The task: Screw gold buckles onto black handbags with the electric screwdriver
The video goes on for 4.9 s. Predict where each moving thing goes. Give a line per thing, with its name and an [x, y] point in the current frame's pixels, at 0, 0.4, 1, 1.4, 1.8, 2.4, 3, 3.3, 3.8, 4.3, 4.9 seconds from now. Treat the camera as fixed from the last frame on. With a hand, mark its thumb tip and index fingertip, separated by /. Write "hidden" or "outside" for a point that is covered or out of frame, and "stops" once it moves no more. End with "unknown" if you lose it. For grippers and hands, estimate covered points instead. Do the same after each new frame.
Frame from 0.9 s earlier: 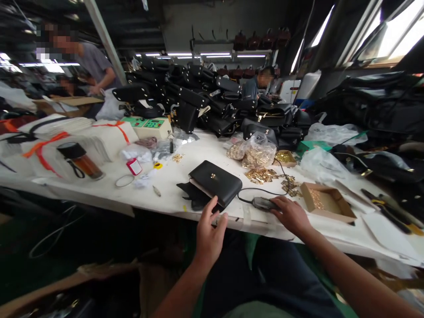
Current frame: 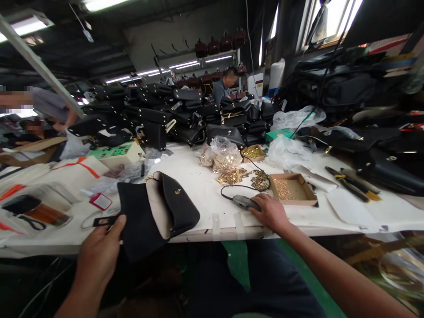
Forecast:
black handbag: [165, 245] [174, 267] [210, 242] [212, 251] [214, 253] [234, 260] [234, 251] [229, 253] [222, 248] stops
gold buckle: hidden hidden hidden hidden [219, 176] [241, 211] [239, 220] [235, 228] [233, 238] [232, 234] [233, 229]
right hand: [251, 206]/[251, 200] [235, 181]/[235, 181] [226, 178]/[227, 177] [222, 181]/[226, 178] [221, 180]/[219, 174] [249, 218]/[244, 220] [242, 224]/[240, 221] [239, 230]/[236, 227] [238, 241]/[231, 239] [239, 245]/[230, 238] [239, 236]/[233, 233]

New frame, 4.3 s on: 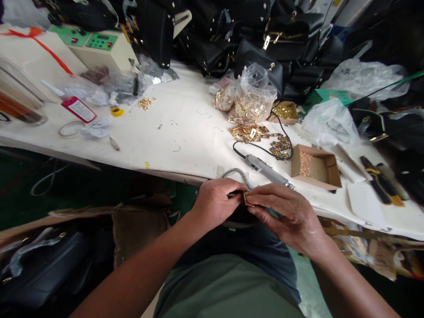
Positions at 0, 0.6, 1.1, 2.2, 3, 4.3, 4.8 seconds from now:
black handbag: [240, 216] [244, 215] [244, 213] [247, 211] [248, 211] [244, 212] [243, 213]
gold buckle: [248, 199] [250, 193] [249, 184] stops
right hand: [253, 211]/[246, 203] [255, 203]/[249, 198] [253, 191]/[250, 183] [252, 187]/[248, 183] [255, 188]/[248, 190] [252, 192]/[246, 188] [252, 194]/[245, 179]

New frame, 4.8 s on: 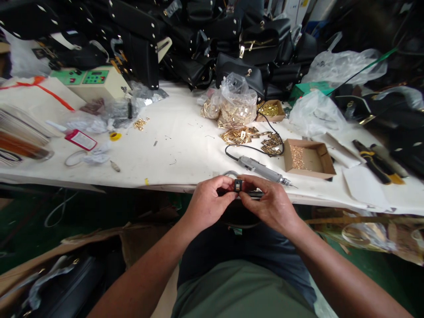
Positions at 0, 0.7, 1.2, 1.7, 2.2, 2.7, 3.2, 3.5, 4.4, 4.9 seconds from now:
black handbag: [237, 214] [239, 213] [238, 213] [240, 211] [240, 211] [240, 212] [241, 214] [240, 220] [246, 271] [247, 274]
gold buckle: [238, 185] [238, 185] [238, 185] [240, 178] [240, 177] [239, 178] [241, 178] [240, 186] [248, 219] [244, 228]
left hand: [233, 194]/[238, 188] [235, 192]/[242, 187] [235, 193]/[240, 187] [237, 185]/[242, 182] [236, 186]/[241, 182] [235, 185]/[241, 183] [239, 187]/[241, 186] [239, 193]/[241, 191] [247, 229]/[248, 227] [244, 241]/[246, 233]
right hand: [244, 194]/[236, 181] [246, 193]/[237, 184] [243, 193]/[235, 186] [242, 186]/[237, 179] [243, 185]/[237, 179] [244, 186]/[236, 175] [240, 184]/[238, 183] [244, 185]/[243, 191] [255, 224]/[251, 226] [252, 231]/[247, 235]

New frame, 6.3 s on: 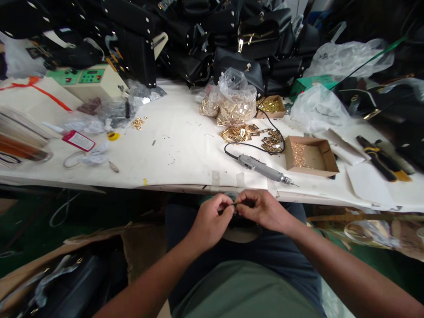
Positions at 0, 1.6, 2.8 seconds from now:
black handbag: [240, 225] [234, 218] [232, 211]
gold buckle: [235, 204] [229, 184] [231, 182]
left hand: [233, 208]/[234, 209] [236, 199]/[225, 201] [229, 191]/[232, 189]
right hand: [238, 209]/[236, 211] [234, 182]/[232, 184] [235, 180]/[232, 175]

